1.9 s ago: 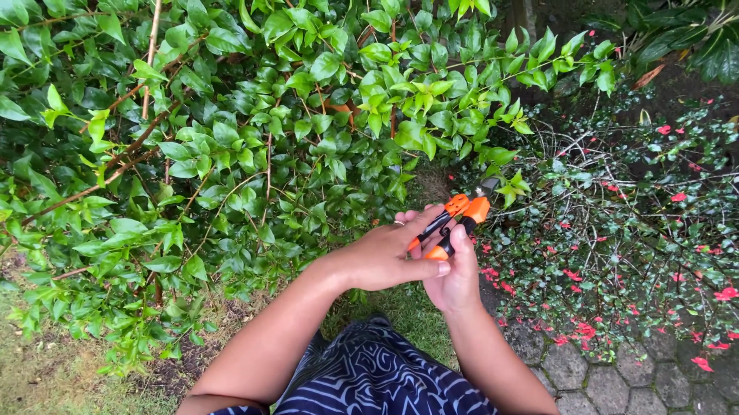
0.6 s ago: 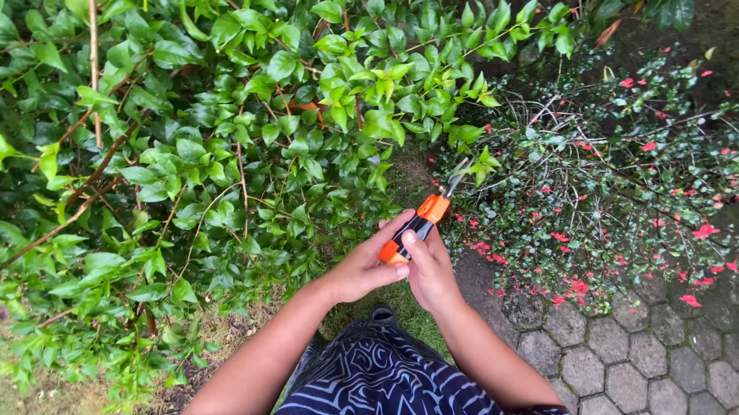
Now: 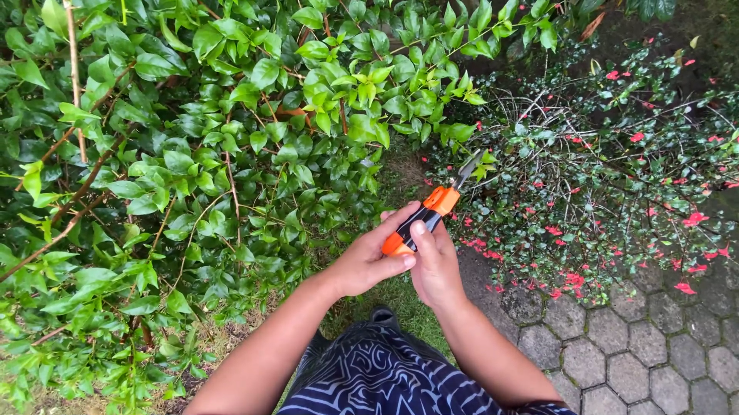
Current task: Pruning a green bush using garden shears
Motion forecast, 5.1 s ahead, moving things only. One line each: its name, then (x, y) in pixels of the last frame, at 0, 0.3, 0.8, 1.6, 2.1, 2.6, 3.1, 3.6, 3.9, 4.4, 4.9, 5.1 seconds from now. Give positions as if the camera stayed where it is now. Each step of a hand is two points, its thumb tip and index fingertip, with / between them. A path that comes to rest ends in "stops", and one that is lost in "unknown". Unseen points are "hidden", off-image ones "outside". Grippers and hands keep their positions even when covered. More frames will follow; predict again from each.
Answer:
orange and black garden shears: (434, 206) (434, 207) (428, 213) (427, 197) (426, 194) (416, 213) (422, 197) (427, 196) (430, 198) (432, 222) (410, 228) (390, 239)
left hand: (414, 258)/(417, 203) (412, 255)/(416, 203) (407, 262)/(411, 210) (411, 253)/(411, 199) (408, 250)/(409, 207) (401, 269)/(403, 214) (405, 258)/(406, 209) (411, 254)/(410, 208) (411, 255)/(410, 211) (435, 278)/(418, 220) (425, 293)/(393, 240) (411, 306)/(371, 242)
right hand: (410, 221)/(405, 210) (408, 222)/(404, 210) (403, 229)/(397, 217) (406, 214)/(399, 203) (402, 213)/(395, 206) (390, 235)/(390, 220) (402, 211)/(395, 205) (407, 207)/(400, 204) (408, 215)/(399, 210) (410, 245)/(403, 226) (395, 256)/(391, 247) (380, 276)/(364, 254)

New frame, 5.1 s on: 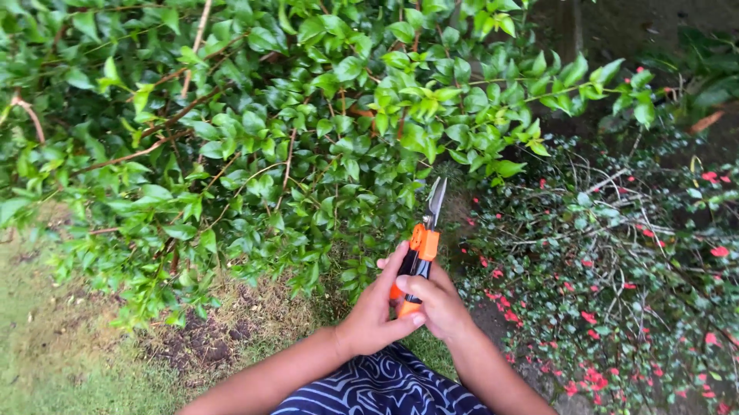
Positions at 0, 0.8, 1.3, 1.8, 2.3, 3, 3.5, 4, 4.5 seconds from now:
orange and black garden shears: (421, 249) (404, 208) (399, 201) (396, 230) (386, 221) (399, 239) (334, 274) (309, 252) (311, 246)
left hand: (422, 315)/(404, 245) (378, 285)/(383, 207) (369, 268)/(377, 200) (365, 289)/(377, 229) (359, 289)/(366, 215) (387, 294)/(382, 235) (376, 324)/(337, 267) (349, 287)/(308, 246) (347, 285)/(307, 239)
right hand: (401, 280)/(392, 256) (368, 218)/(362, 217) (360, 206)/(357, 203) (368, 240)/(363, 229) (353, 229)/(340, 220) (366, 249)/(369, 249) (323, 307)/(325, 294) (313, 276)/(316, 273) (309, 267)/(315, 265)

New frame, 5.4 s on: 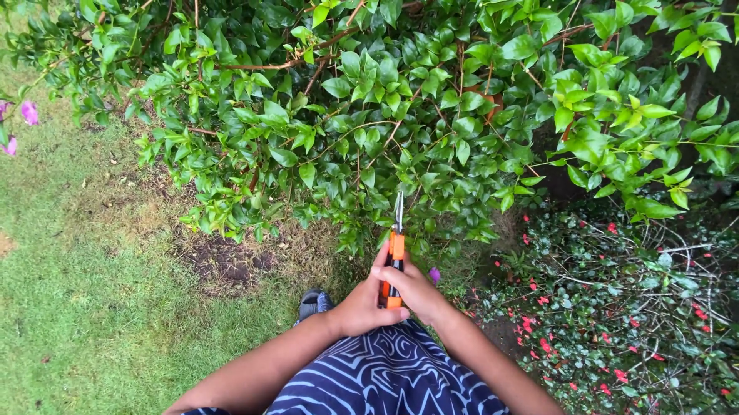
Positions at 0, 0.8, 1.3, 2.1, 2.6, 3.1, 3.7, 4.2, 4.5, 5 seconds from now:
orange and black garden shears: (396, 252) (401, 225) (403, 228) (395, 225) (397, 231) (381, 238) (389, 228) (396, 246) (390, 234) (388, 227)
left hand: (417, 312)/(398, 251) (401, 289)/(391, 223) (396, 284)/(395, 230) (392, 286)/(389, 231) (387, 286)/(388, 236) (381, 297)/(375, 237) (382, 284)/(378, 233) (402, 316)/(381, 241) (394, 302)/(381, 229) (392, 287)/(377, 223)
right hand: (372, 267)/(377, 261) (376, 228)/(383, 234) (381, 235)/(383, 243) (373, 225)/(378, 233) (376, 231)/(377, 240) (357, 236)/(365, 237) (370, 226)/(371, 240) (370, 257)/(376, 251) (367, 240)/(375, 242) (363, 228)/(369, 236)

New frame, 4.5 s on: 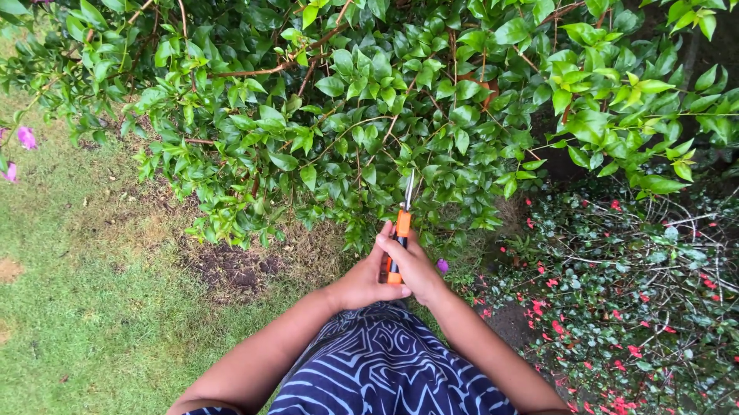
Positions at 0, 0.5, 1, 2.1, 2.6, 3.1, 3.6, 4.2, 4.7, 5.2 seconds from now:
orange and black garden shears: (402, 228) (399, 221) (443, 265) (431, 234) (428, 238) (420, 230) (419, 232) (425, 240) (424, 227) (426, 240)
left hand: (411, 296)/(391, 224) (408, 281)/(387, 218) (393, 237)/(399, 210) (399, 202)/(400, 199) (396, 211)/(390, 216) (448, 276)/(405, 222) (446, 282)/(414, 231) (465, 293)/(422, 233) (456, 275)/(424, 224) (454, 291)/(428, 236)
right hand: (379, 236)/(386, 237) (375, 224)/(380, 231) (428, 287)/(427, 278) (415, 247)/(416, 251) (412, 252)/(414, 248) (406, 240)/(407, 240) (406, 247)/(409, 253) (412, 251)/(412, 253) (408, 240)/(409, 242) (412, 251)/(411, 254)

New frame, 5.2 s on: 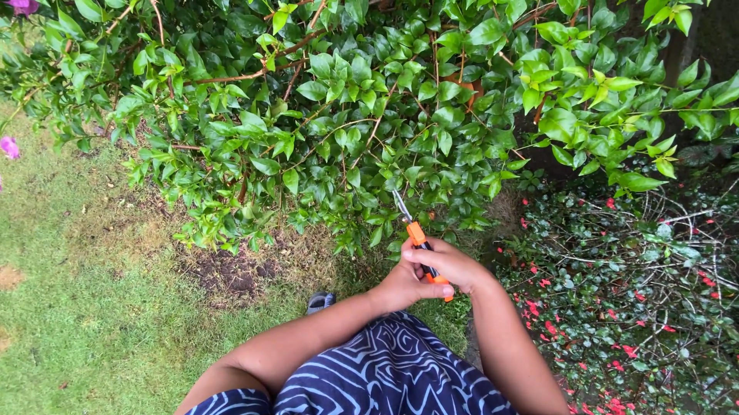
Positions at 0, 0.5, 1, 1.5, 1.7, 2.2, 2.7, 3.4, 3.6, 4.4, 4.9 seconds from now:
orange and black garden shears: (420, 241) (420, 229) (416, 230) (420, 235) (419, 228) (419, 225) (408, 247) (384, 224) (386, 220) (375, 263) (389, 259)
left hand: (449, 291)/(423, 237) (452, 278)/(419, 224) (460, 275)/(425, 227) (452, 284)/(417, 230) (450, 275)/(416, 225) (446, 271)/(416, 220) (438, 299)/(415, 246) (384, 278)/(379, 221) (379, 274)/(379, 218) (348, 318)/(370, 251) (367, 308)/(379, 251)
right hand: (406, 252)/(405, 255) (404, 240)/(405, 245) (403, 244)/(405, 246) (405, 245)/(403, 250) (406, 238)/(403, 243) (407, 234)/(406, 237) (393, 256)/(389, 259) (370, 228)/(355, 241) (371, 222)/(357, 234) (362, 254)/(345, 266) (374, 255)/(360, 267)

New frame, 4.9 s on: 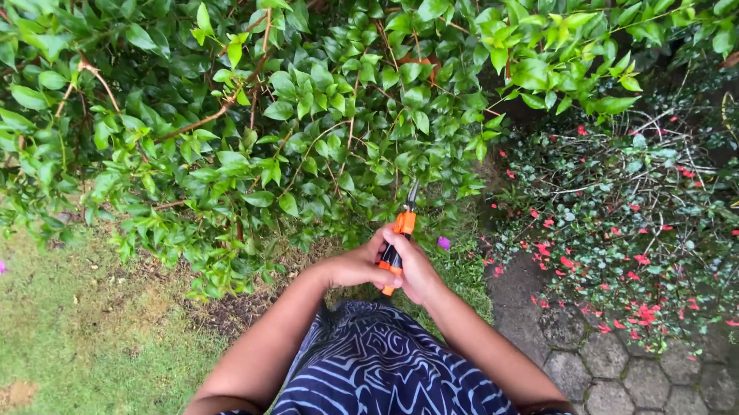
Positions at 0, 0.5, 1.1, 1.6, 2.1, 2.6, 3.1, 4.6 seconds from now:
left hand: (398, 284)/(390, 230) (414, 272)/(399, 221) (403, 293)/(394, 238) (398, 286)/(393, 232) (408, 285)/(399, 230) (414, 290)/(402, 235) (413, 290)/(403, 236) (416, 276)/(404, 224)
right hand: (388, 234)/(378, 250) (391, 217)/(387, 235) (386, 233)/(379, 251) (386, 227)/(374, 245) (391, 224)/(380, 243) (392, 227)/(383, 246) (394, 227)/(383, 245) (396, 216)/(387, 235)

